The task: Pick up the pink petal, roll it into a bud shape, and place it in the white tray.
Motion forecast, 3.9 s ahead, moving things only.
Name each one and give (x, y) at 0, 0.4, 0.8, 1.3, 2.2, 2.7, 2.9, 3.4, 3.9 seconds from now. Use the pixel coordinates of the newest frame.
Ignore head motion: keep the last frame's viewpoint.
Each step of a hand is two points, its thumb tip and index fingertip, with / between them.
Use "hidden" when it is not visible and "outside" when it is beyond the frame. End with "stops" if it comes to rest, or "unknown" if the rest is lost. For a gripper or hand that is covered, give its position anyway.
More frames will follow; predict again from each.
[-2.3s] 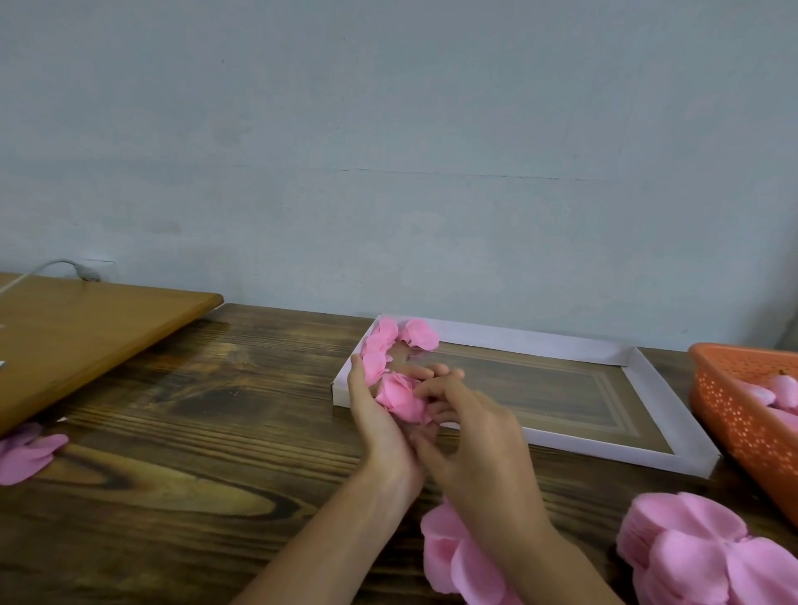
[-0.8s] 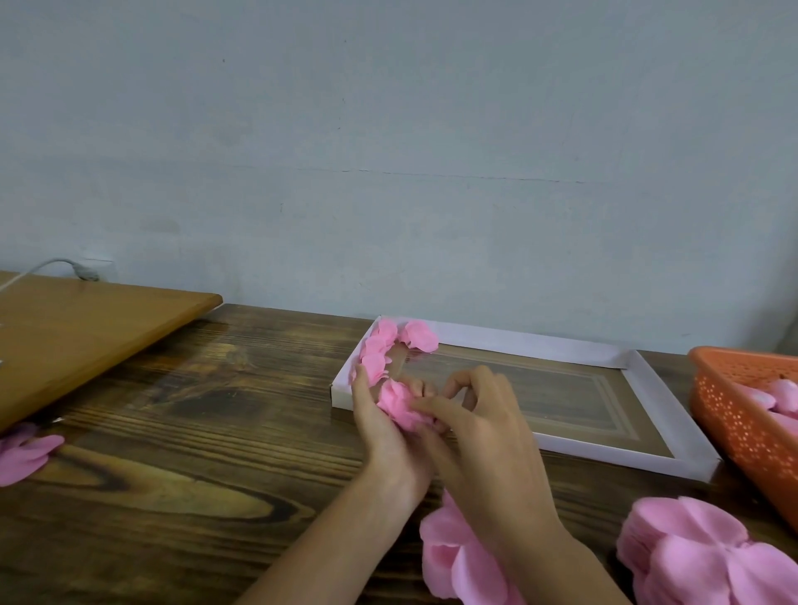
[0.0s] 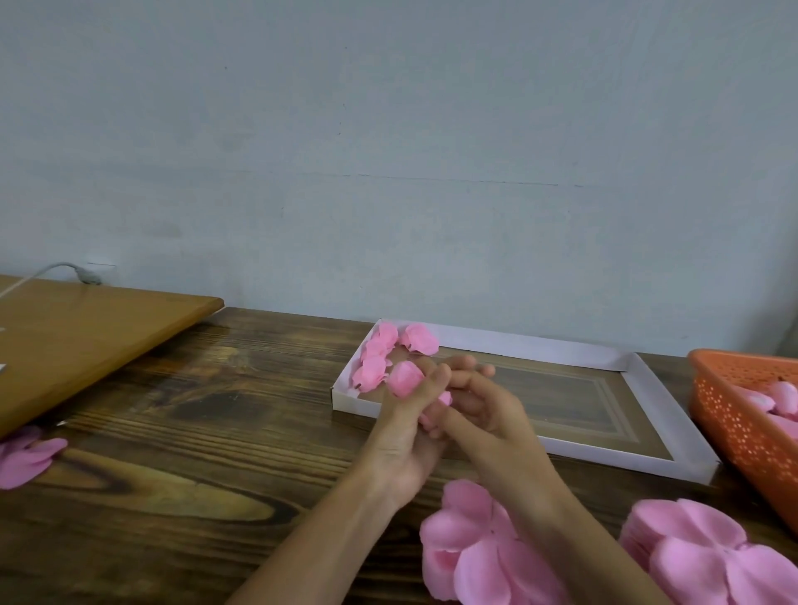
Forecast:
pink rolled rose: (414, 387) (432, 386) (426, 382) (408, 379) (415, 388) (423, 386) (422, 393) (430, 395) (448, 374)
left hand: (467, 367)/(460, 359) (479, 382)/(478, 360) (478, 372)/(462, 369) (463, 374)/(435, 377) (454, 390)/(437, 393) (472, 364)/(490, 371) (461, 366)/(484, 379) (448, 344)/(466, 381) (432, 347)/(472, 343)
right hand: (427, 403)/(417, 382) (436, 392)/(432, 396) (438, 379)/(415, 374) (459, 388)/(459, 385) (456, 395)/(459, 358) (433, 402)/(424, 395) (433, 390)/(424, 400) (433, 401)/(424, 406) (459, 376)/(431, 403)

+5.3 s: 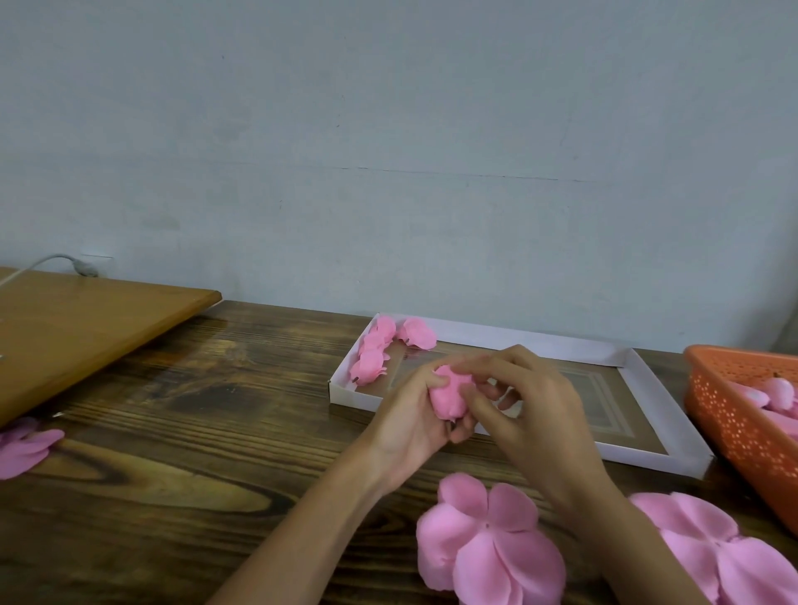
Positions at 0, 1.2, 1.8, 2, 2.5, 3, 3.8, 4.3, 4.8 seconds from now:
pink rolled rose: (449, 392) (442, 397) (446, 406) (435, 382) (434, 373) (417, 395) (426, 396) (424, 402) (417, 397)
left hand: (452, 384)/(484, 365) (444, 384)/(472, 367) (478, 377)/(496, 379) (476, 376)/(477, 349) (457, 356)/(459, 340) (455, 351)/(449, 390) (451, 344)/(435, 388) (442, 338)/(430, 392) (410, 327)/(427, 394)
right hand: (467, 392)/(453, 372) (462, 399)/(466, 399) (457, 390)/(460, 383) (472, 371)/(489, 365) (430, 398)/(452, 372) (432, 384)/(421, 414) (421, 402)/(420, 399) (428, 390)/(416, 414) (421, 395)/(416, 414)

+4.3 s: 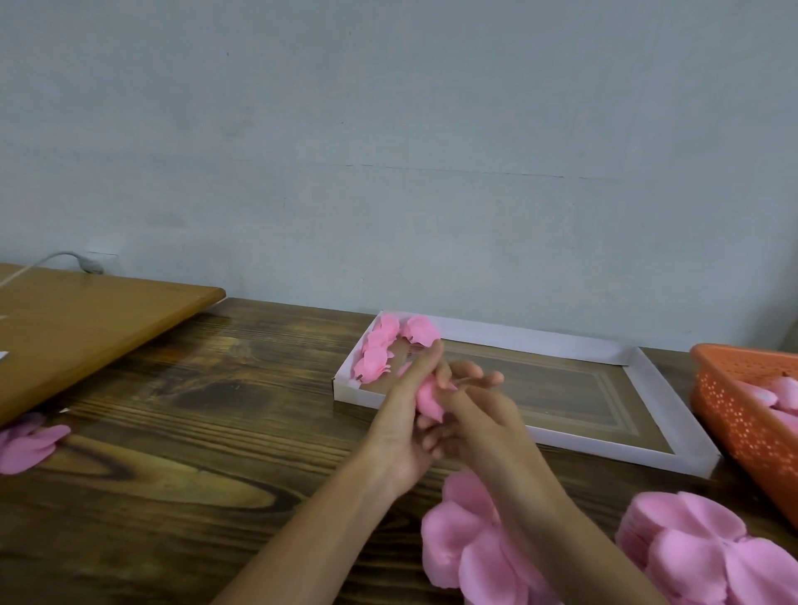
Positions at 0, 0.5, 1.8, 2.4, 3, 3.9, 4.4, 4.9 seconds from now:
pink rolled rose: (429, 399) (422, 395) (418, 399) (417, 410) (419, 398) stops
left hand: (448, 335)/(435, 389) (415, 324)/(432, 391) (406, 328)/(463, 364) (414, 338)/(452, 401) (415, 332)/(442, 381) (398, 327)/(441, 372) (414, 333)/(439, 366) (413, 334)/(434, 376)
right hand: (433, 388)/(421, 411) (426, 392)/(421, 412) (446, 400)/(429, 372) (463, 428)/(444, 420) (398, 445)/(430, 421) (426, 406)/(434, 401) (443, 393)/(450, 399) (439, 408)/(445, 416)

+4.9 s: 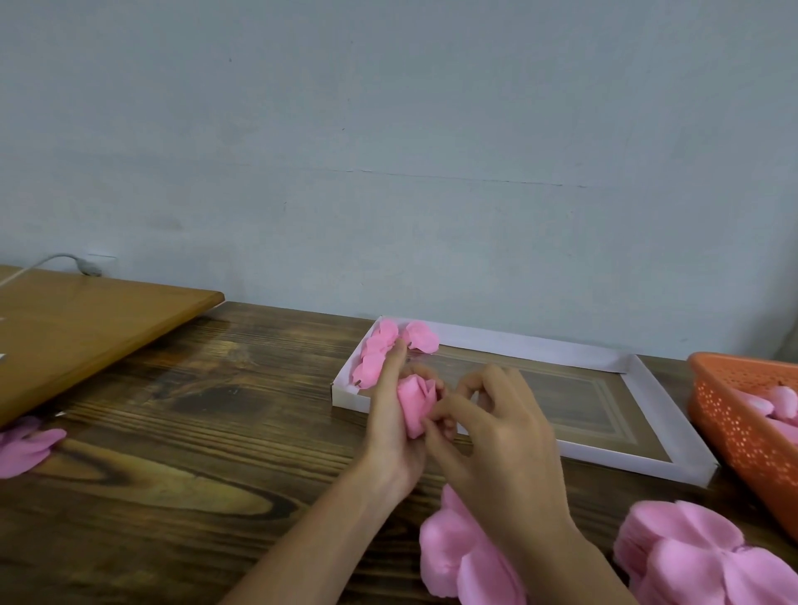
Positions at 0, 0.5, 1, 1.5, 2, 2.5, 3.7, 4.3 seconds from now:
left hand: (413, 340)/(433, 383) (414, 339)/(439, 383) (412, 338)/(447, 373) (393, 338)/(427, 381) (395, 331)/(444, 332) (471, 375)/(470, 394) (473, 367)/(460, 396) (465, 391)/(452, 403)
right hand: (438, 415)/(444, 423) (425, 432)/(428, 410) (415, 440)/(413, 381) (415, 427)/(432, 384) (423, 420)/(432, 392) (438, 394)/(419, 401) (438, 388)/(423, 421) (463, 423)/(419, 389)

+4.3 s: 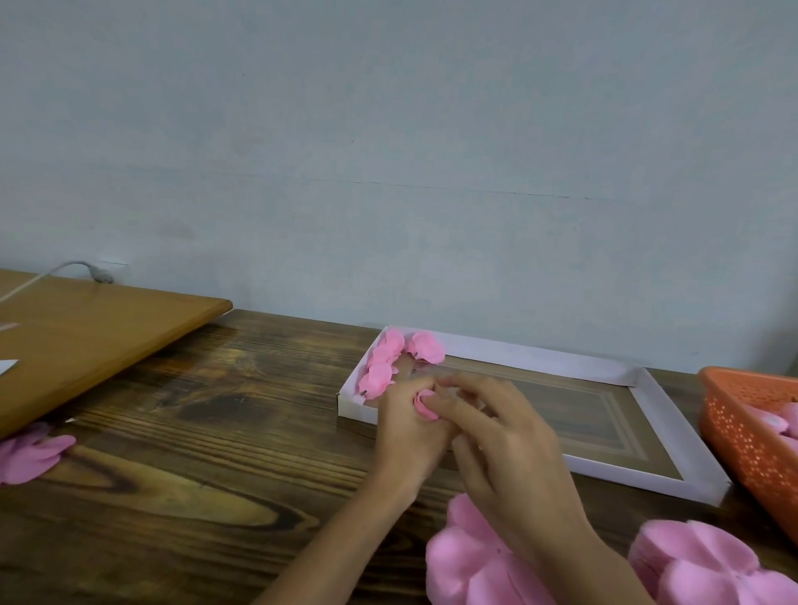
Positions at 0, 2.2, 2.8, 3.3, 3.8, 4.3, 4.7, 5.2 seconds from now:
pink rolled rose: (425, 404) (409, 358) stops
pink five-lobed petal: (479, 559) hidden hidden hidden (450, 415) (456, 418) (433, 410) (445, 418)
pink bud core with stem: hidden hidden hidden hidden (503, 381) (503, 389) (486, 416) (487, 405)

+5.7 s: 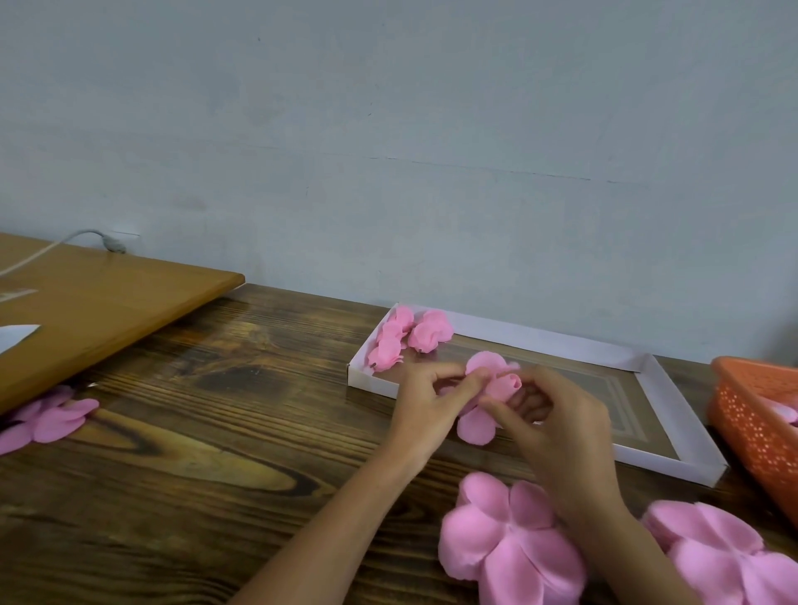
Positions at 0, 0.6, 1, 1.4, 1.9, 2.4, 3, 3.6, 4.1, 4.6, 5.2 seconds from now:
pink five-lobed petal: (481, 399) (489, 425) (489, 420) (502, 403) (488, 419) (502, 408) (497, 402) (509, 409) (464, 419) (456, 417) (440, 419)
pink bud core with stem: (503, 388) (507, 389) (499, 384) (521, 370) (501, 389) (518, 377) (514, 384) (518, 381) (473, 395) (459, 398) (427, 399)
left hand: (483, 369)/(485, 395) (515, 399)/(516, 383) (501, 387)/(500, 374) (485, 380)/(477, 359) (491, 366)/(495, 370) (485, 357)/(492, 354) (485, 370)/(486, 374) (491, 365)/(485, 388) (426, 356)/(496, 371) (424, 356)/(490, 383) (415, 355)/(439, 395)
right hand: (481, 404)/(498, 391) (492, 400)/(521, 391) (489, 405)/(493, 375) (506, 391)/(516, 368) (485, 411)/(498, 392) (499, 398)/(517, 382) (488, 404)/(514, 387) (489, 406)/(519, 392) (451, 418)/(479, 411) (438, 411)/(476, 403) (459, 457)/(446, 443)

